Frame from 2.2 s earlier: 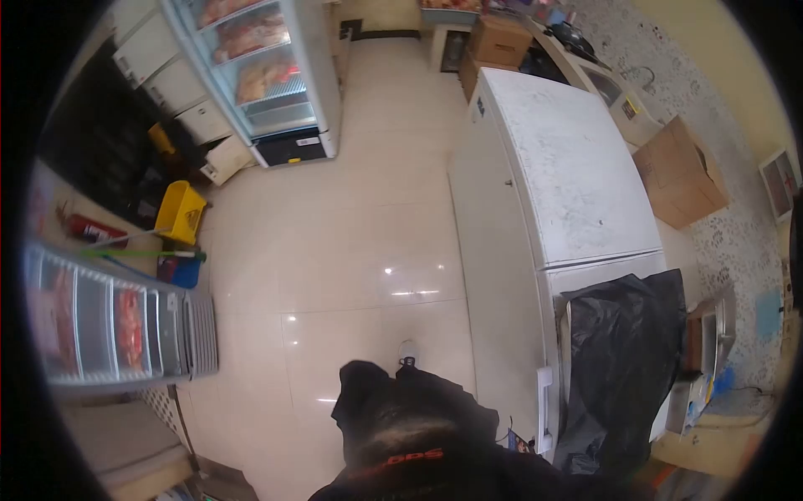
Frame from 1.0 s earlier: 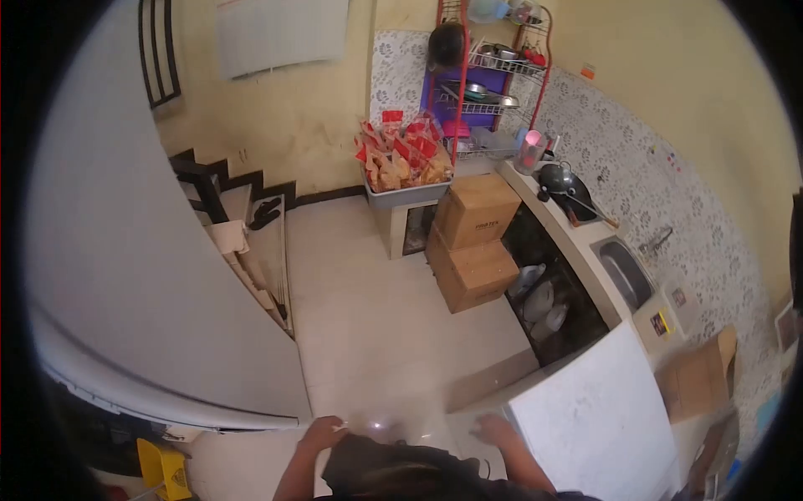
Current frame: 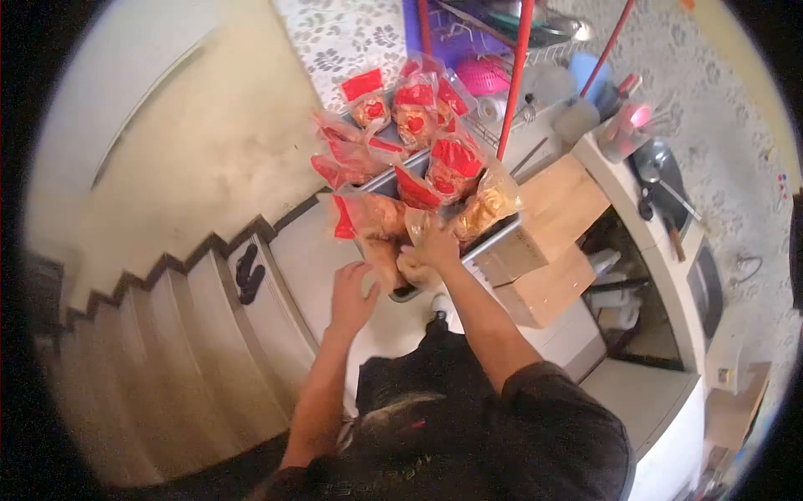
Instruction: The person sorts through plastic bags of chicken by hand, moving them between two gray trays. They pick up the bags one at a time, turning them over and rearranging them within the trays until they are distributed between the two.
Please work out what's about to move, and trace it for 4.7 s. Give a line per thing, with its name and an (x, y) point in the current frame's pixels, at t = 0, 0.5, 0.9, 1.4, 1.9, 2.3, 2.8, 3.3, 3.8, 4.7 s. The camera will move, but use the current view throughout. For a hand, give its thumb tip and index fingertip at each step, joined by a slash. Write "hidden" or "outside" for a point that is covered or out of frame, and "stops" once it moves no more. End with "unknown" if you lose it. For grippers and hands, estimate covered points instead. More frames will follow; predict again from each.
clear bag of pale chicken: (427, 229) (440, 206) (437, 206) (459, 220) (462, 218) (444, 222) (435, 228) stops
clear bag of yellow chicken: (489, 204) (489, 204) (489, 204) (489, 204) (489, 204) (495, 195) (450, 212) (454, 211) stops
left hand: (376, 291)/(370, 273) (361, 248)/(365, 236) (360, 220)/(365, 210) (428, 209)/(433, 193) (418, 215)/(420, 202) (420, 211)/(427, 207) (463, 200)/(463, 196) (482, 165)/(505, 187) (486, 177)/(490, 159) (478, 180)/(485, 165)
right hand: (422, 245)/(440, 216) (455, 225)/(477, 217) (450, 233)/(468, 220) (478, 265)/(494, 243) (460, 238)/(473, 223) (477, 195)/(496, 184) (494, 169)/(510, 167) (521, 169)/(519, 171) (500, 205)/(518, 202) (502, 216)/(518, 203)

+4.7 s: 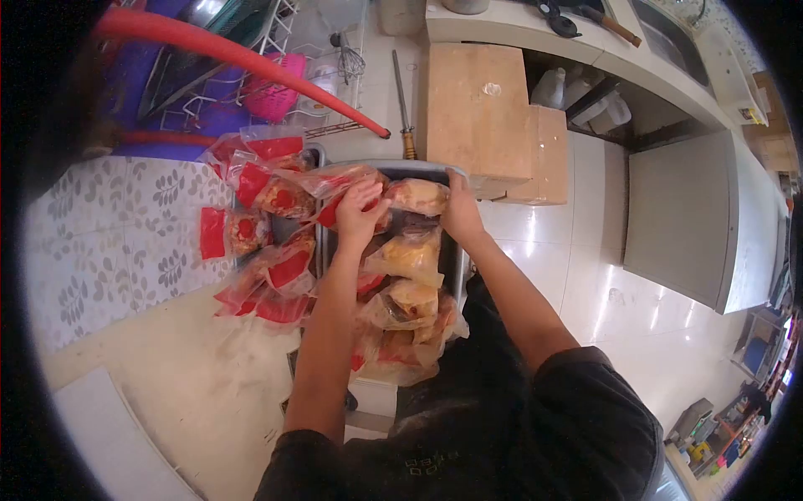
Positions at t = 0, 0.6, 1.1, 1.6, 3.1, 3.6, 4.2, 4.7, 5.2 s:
clear bag of pale chicken: (409, 302) (409, 302) (409, 302) (409, 302) (400, 330) (378, 286) (423, 268) stops
clear bag of yellow chicken: (408, 257) (398, 253) (364, 269) (377, 252) (396, 221) stops
clear bag of pink-orange chicken: (439, 326) (439, 326) (439, 326) (439, 326) (439, 326) (439, 326) (439, 326) (420, 310) (366, 375)
left hand: (389, 206)/(377, 183) (342, 284)/(367, 289) (332, 283)/(343, 238) (395, 278)/(370, 240) (352, 333)/(392, 297) (361, 315)/(349, 284) (397, 293)/(383, 286) (376, 332)/(370, 325) (319, 355)/(350, 327)
right hand: (447, 206)/(448, 178) (384, 249)/(396, 243) (449, 276)/(447, 248) (423, 278)/(427, 240) (411, 363)/(417, 356) (434, 284)/(434, 280) (442, 294)/(441, 276) (413, 331)/(414, 322) (403, 427)/(403, 423)

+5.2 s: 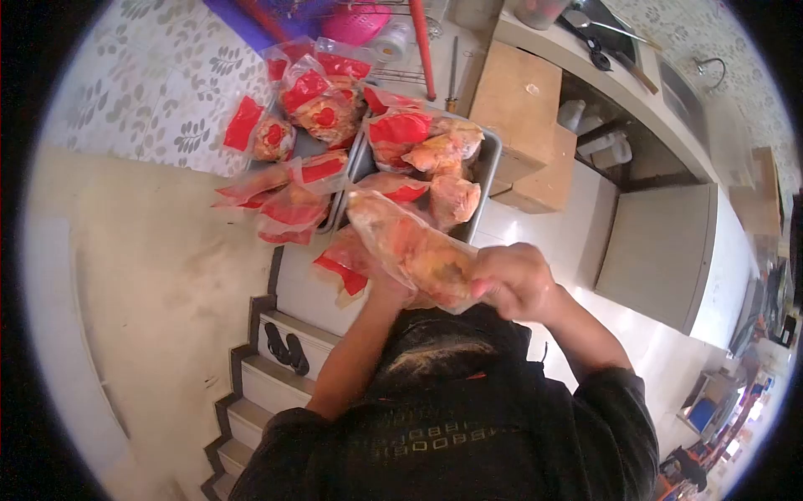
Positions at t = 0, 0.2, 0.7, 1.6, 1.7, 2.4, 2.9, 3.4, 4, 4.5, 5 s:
clear bag of pink-orange chicken: (412, 250) (408, 230) (447, 248) (434, 237) (434, 237) (434, 237) (438, 238) (432, 238) (432, 234) (430, 234) (439, 237)
chicken bag with red corners: (411, 282) (411, 282) (411, 282) (397, 268) (397, 268) (406, 273) (427, 282) (430, 282) (431, 279) (433, 273) (406, 266)
red-labeled chicken bag: (349, 259) (349, 259) (349, 259) (369, 239) stops
left hand: (354, 231)/(400, 206) (353, 232)/(360, 199) (420, 242)/(420, 229) (369, 259)/(372, 256) (367, 279)/(370, 294) (360, 274)/(368, 241) (418, 295)/(420, 273) (416, 289)/(427, 274) (418, 290)/(426, 267) (400, 269)/(392, 247) (384, 248)/(386, 232)
right hand: (469, 283)/(472, 275) (477, 245)/(480, 244) (454, 253)/(456, 247) (404, 284)/(404, 261) (403, 280)/(403, 254) (450, 306)/(461, 286) (454, 261)/(450, 239) (436, 255)/(429, 223) (431, 252)/(440, 221) (438, 241)/(442, 220) (391, 264)/(392, 253)

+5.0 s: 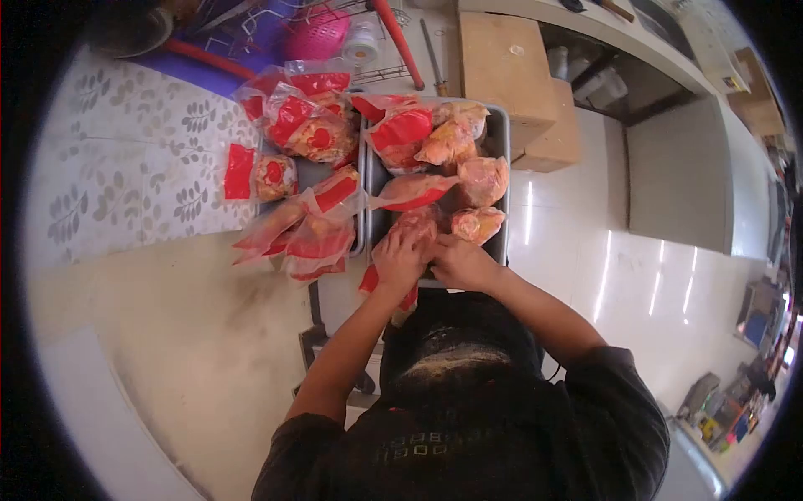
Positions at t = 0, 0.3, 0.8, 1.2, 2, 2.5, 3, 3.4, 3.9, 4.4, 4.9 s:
chicken bag with red corners: (452, 266) (464, 267) (471, 271) stops
red-labeled chicken bag: (401, 250) (402, 253) (398, 260) (395, 252) (359, 292) (352, 237) (411, 214) (410, 233) (412, 249) (413, 258) (405, 271)
clear bag of reddish chicken: hidden hidden (406, 232) (402, 236) (393, 247) (391, 260) (423, 261) (392, 272) (351, 268) (365, 227) (402, 221)
left hand: (424, 254)/(421, 237) (411, 243)/(410, 235) (388, 219)/(394, 212) (351, 269)/(377, 282) (307, 286)/(336, 266) (352, 225)/(348, 223) (391, 190)/(391, 187) (358, 230)/(365, 233) (303, 288)/(339, 250) (362, 243)/(363, 208) (404, 235)/(408, 213)
right hand: (438, 269)/(435, 257) (441, 292)/(440, 277) (387, 287)/(378, 273) (405, 252)/(400, 245) (409, 258)/(396, 256) (405, 272)/(414, 247) (408, 276)/(409, 269) (421, 262)/(418, 255) (467, 223)/(448, 213) (411, 242)/(422, 236) (409, 250)/(417, 241)

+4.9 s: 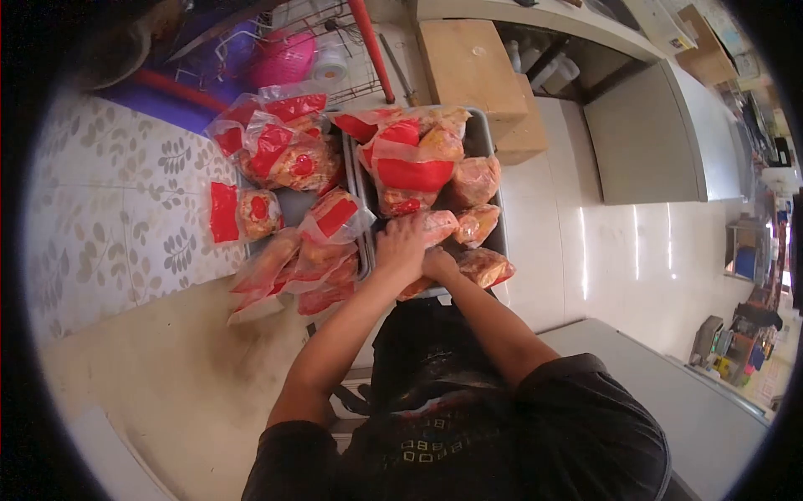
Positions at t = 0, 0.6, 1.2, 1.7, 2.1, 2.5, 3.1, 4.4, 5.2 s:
clear bag of yellow chicken: (440, 143) (440, 143) (440, 143) (440, 143) (440, 143) (440, 143) (440, 143) hidden (419, 152)
red-labeled chicken bag: (415, 283) (401, 281) (406, 277) (430, 269) stops
clear bag of reddish chicken: (422, 229) (409, 225) (418, 212) (418, 212) (403, 219) (413, 229) (403, 244) stops
red-labeled chicken bag: (410, 179) (410, 179) (416, 187) (424, 155) (451, 170) (433, 165) (404, 192) (423, 191) (423, 191)
red-labeled chicken bag: (394, 137) (394, 137) (394, 137) (394, 137) (394, 137) (394, 137) (394, 128) (398, 106) (556, 118)
left hand: (416, 245)/(415, 223) (419, 243)/(428, 226) (417, 199)/(421, 178) (394, 159)/(393, 123) (411, 186)/(393, 158) (418, 241)/(407, 219) (407, 142)/(394, 115) (394, 48)/(403, 43) (412, 170)/(379, 153)
right hand: (414, 262)/(418, 252) (400, 273)/(427, 256) (418, 269)/(435, 257) (471, 184)/(466, 148) (506, 187)/(494, 169) (469, 168)/(461, 132) (434, 188)/(437, 167) (428, 143)/(409, 121) (579, 170)/(555, 137)

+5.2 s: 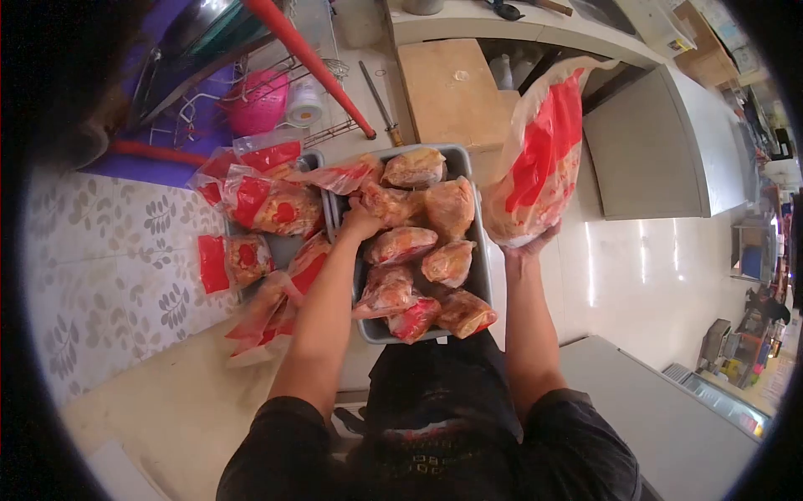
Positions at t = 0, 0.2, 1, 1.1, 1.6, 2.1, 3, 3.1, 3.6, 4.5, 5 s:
clear bag of pale chicken: (449, 207) (449, 207) (449, 207) (449, 207) (449, 207) (449, 207) (459, 237) (451, 250) (460, 239) stops
clear bag of yellow chicken: (393, 204) (404, 191) (382, 216) (378, 220) (378, 220) (416, 208) (475, 191) (491, 190) (485, 172) hidden hidden
red-labeled chicken bag: (537, 163) (548, 175) (389, 175) (377, 166) (339, 190) (366, 209) (406, 196) (406, 196) (422, 203) (369, 213) (351, 219)
red-labeled chicken bag: (343, 174) (343, 174) (343, 174) (343, 174) (343, 174) (343, 174) (343, 174) (343, 174) (343, 174) (373, 171) (372, 139)
left hand: (390, 217)/(358, 198) (409, 207)/(379, 183) (422, 227)/(395, 202) (415, 228)/(394, 201) (394, 240)/(393, 223) (384, 245)/(387, 231) (446, 210)/(464, 175) (460, 209)/(485, 181) (452, 231)/(440, 195) (385, 263)/(387, 215) (386, 265)/(388, 220)
right hand: (561, 223)/(538, 181) (575, 234)/(557, 190) (438, 159)/(439, 127) (420, 156)/(421, 120) (345, 212)/(338, 178) (381, 234)/(372, 211) (467, 253)/(474, 220) (465, 261)/(466, 228) (459, 178)/(467, 160) (362, 181)/(374, 162) (379, 199)/(378, 193)

